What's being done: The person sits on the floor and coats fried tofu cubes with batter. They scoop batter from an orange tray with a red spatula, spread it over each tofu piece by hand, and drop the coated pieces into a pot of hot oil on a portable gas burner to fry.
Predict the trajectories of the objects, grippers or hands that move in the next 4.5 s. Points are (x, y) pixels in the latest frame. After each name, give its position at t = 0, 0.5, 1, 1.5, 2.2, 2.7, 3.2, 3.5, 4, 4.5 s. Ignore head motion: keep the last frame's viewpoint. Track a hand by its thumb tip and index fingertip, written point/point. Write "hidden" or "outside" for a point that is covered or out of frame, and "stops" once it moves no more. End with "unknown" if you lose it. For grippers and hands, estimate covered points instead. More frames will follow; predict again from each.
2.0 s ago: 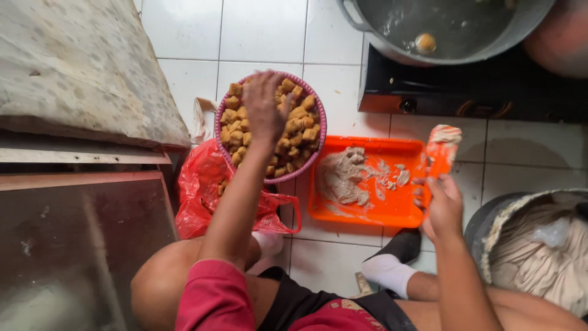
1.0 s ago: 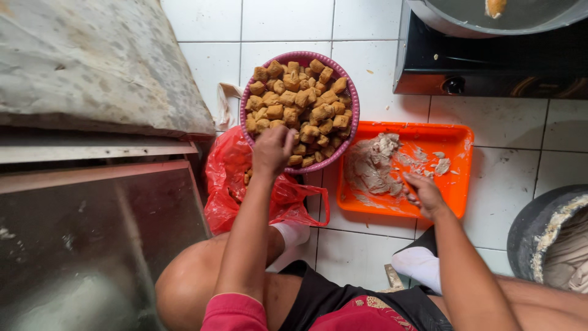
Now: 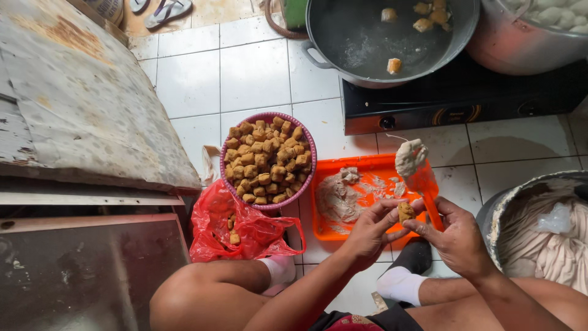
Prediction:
orange-red plastic spatula: (424, 186) (428, 185) (426, 187) (405, 193) (424, 205) (411, 204) (458, 183) (443, 185) (511, 174) (517, 199)
fried tofu cube: (406, 211) (409, 212) (402, 224) (370, 192) (369, 196) (359, 193) (385, 189) (408, 214) (381, 204) (375, 132)
left hand: (396, 209)/(404, 202) (402, 218)/(404, 209) (398, 218)/(400, 217) (369, 198)/(365, 184) (376, 206)/(371, 186) (367, 202)/(351, 172) (384, 204)/(375, 167) (400, 228)/(403, 185) (379, 215)/(368, 185) (379, 141)/(373, 133)
right hand: (413, 225)/(413, 210) (419, 221)/(421, 213) (421, 219)/(418, 212) (425, 216)/(417, 203) (443, 219)/(438, 200) (424, 218)/(420, 198) (430, 215)/(427, 207) (417, 220)/(413, 206) (460, 207)/(456, 202) (474, 239)/(477, 234)

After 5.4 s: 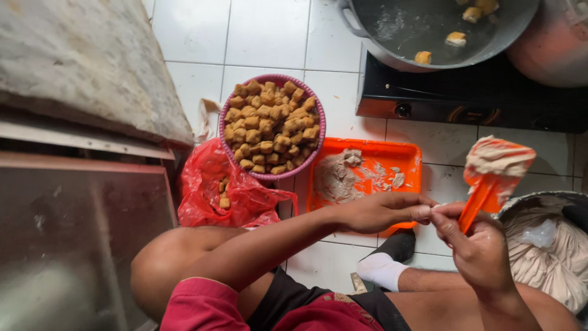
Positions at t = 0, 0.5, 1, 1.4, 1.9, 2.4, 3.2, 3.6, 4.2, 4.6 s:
orange-red plastic spatula: (484, 188) (428, 173) (391, 179) (380, 190) (379, 191) (375, 191) (373, 192) (367, 189) (373, 203) (357, 200)
left hand: (423, 213)/(435, 212) (281, 158)/(280, 144) (191, 162)/(200, 138) (216, 193)/(205, 141) (214, 188)/(213, 141) (212, 177)/(217, 138) (229, 161)/(203, 106) (240, 166)/(212, 117) (217, 179)/(207, 154) (232, 160)/(238, 141)
right hand: (438, 218)/(434, 218) (414, 199)/(420, 186) (387, 197)/(398, 188) (373, 202)/(384, 195) (373, 205)/(384, 196) (368, 206)/(380, 197) (367, 206)/(378, 198) (360, 204)/(372, 197) (374, 209)/(379, 210) (357, 204)/(353, 201)

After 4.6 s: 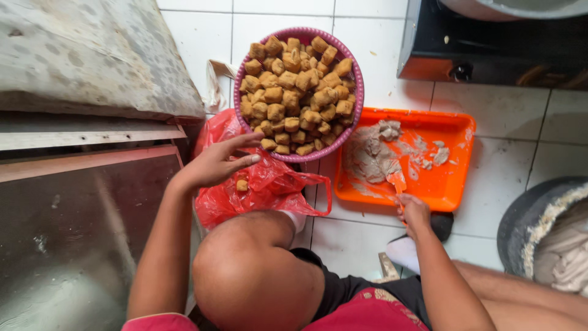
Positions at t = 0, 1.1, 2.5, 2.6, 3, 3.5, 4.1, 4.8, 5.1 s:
orange-red plastic spatula: (398, 186) (567, 193) (498, 206) (507, 220) (545, 223) (541, 248) (514, 212) (537, 202) (525, 188)
fried tofu cube: hidden (478, 225) (517, 243) (530, 251) (536, 260) (556, 279) (498, 215) outside outside
left hand: (262, 159)/(265, 131) (444, 201)/(455, 195) (493, 217)/(494, 196) (494, 228)/(502, 196) (501, 245)/(503, 185) (514, 256)/(512, 214) (458, 201)/(457, 180) (453, 12)/outside (322, 89)/(304, 65)
right hand: (397, 191)/(393, 187) (521, 238)/(521, 228) (518, 248)/(495, 236) (525, 250)/(515, 234) (558, 251)/(562, 229) (554, 265)/(571, 251) (527, 249)/(512, 233) (543, 233)/(515, 224) (533, 216)/(502, 209)

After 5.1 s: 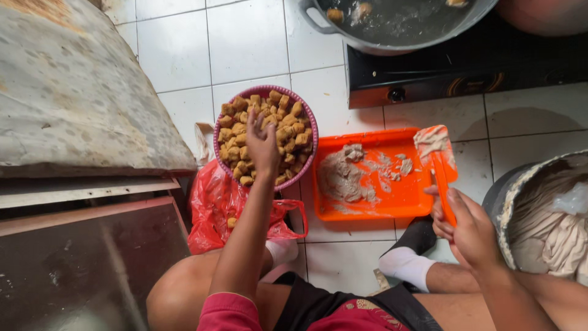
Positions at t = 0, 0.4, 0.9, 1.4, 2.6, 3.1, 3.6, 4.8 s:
orange-red plastic spatula: (440, 172) (390, 203) (360, 193) (431, 169) (435, 195) (437, 192) (417, 191) (408, 217)
fried tofu cube: hidden hidden hidden hidden (416, 231) (410, 233) (376, 217) hidden
left hand: (273, 125)/(256, 110) (252, 149)/(244, 140) (268, 168)/(266, 163) (271, 167)/(271, 160) (404, 217)/(404, 205) (392, 207)/(396, 210) (388, 196)/(387, 179) (355, 190)/(364, 177)
right hand: (452, 193)/(430, 194) (393, 208)/(395, 207) (364, 193)/(360, 201) (436, 193)/(432, 198) (413, 226)/(419, 210) (424, 223)/(423, 213) (435, 217)/(429, 205) (424, 231)/(426, 215)

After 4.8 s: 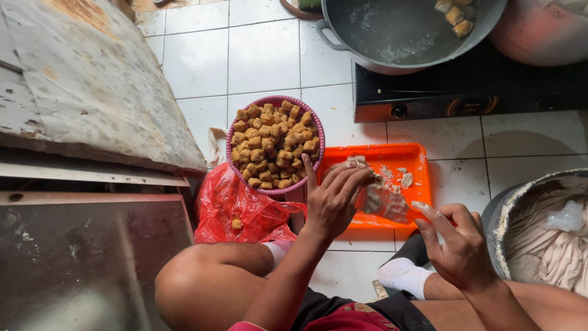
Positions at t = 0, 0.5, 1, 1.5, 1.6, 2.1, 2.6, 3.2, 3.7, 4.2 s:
orange-red plastic spatula: (407, 211) (429, 189) (473, 174) (456, 165) (446, 165) (383, 201) (357, 189) (386, 171) (433, 173) (446, 185)
fried tofu cube: hidden (379, 172) (390, 81) (369, 33) stops
fried tofu cube: hidden hidden hidden hidden hidden hidden hidden (301, 164) (413, 205) (407, 202)
left hand: (359, 182)/(367, 168) (385, 189)/(381, 178) (395, 91)/(389, 104) (347, 97)/(357, 101) (322, 115)/(330, 118) (272, 163)/(266, 158) (286, 169)/(279, 158) (304, 162)/(304, 159) (409, 210)/(412, 191) (401, 199)/(404, 200)
right hand: (422, 224)/(423, 209) (440, 215)/(425, 208) (474, 198)/(456, 187) (463, 185)/(441, 182) (452, 184)/(436, 180) (380, 206)/(379, 206) (357, 187)/(350, 190) (391, 192)/(391, 190) (422, 212)/(423, 203) (436, 216)/(433, 210)

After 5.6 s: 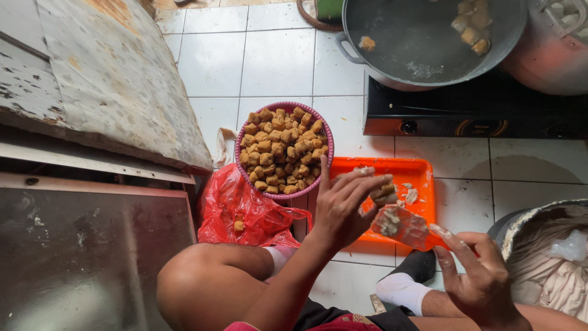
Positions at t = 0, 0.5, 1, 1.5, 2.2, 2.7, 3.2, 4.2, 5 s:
orange-red plastic spatula: (424, 236) (441, 215) (451, 203) (462, 198) (381, 195) (366, 177) (369, 179) (369, 178) (473, 173)
fried tofu cube: (383, 193) (380, 173) (407, 68) (411, 59) stops
left hand: (383, 204)/(386, 179) (383, 178)/(380, 168) (405, 74)/(400, 76) (326, 128)/(312, 111) (283, 160)/(279, 147) (281, 157)/(277, 143) (284, 162)/(279, 146) (307, 173)/(298, 161) (435, 208)/(447, 201)
right hand: (441, 246)/(444, 228) (452, 240)/(435, 226) (463, 232)/(448, 219) (469, 218)/(451, 211) (378, 198)/(376, 200) (364, 171)/(357, 173) (369, 178)/(362, 180) (371, 179)/(364, 187) (447, 211)/(456, 205)

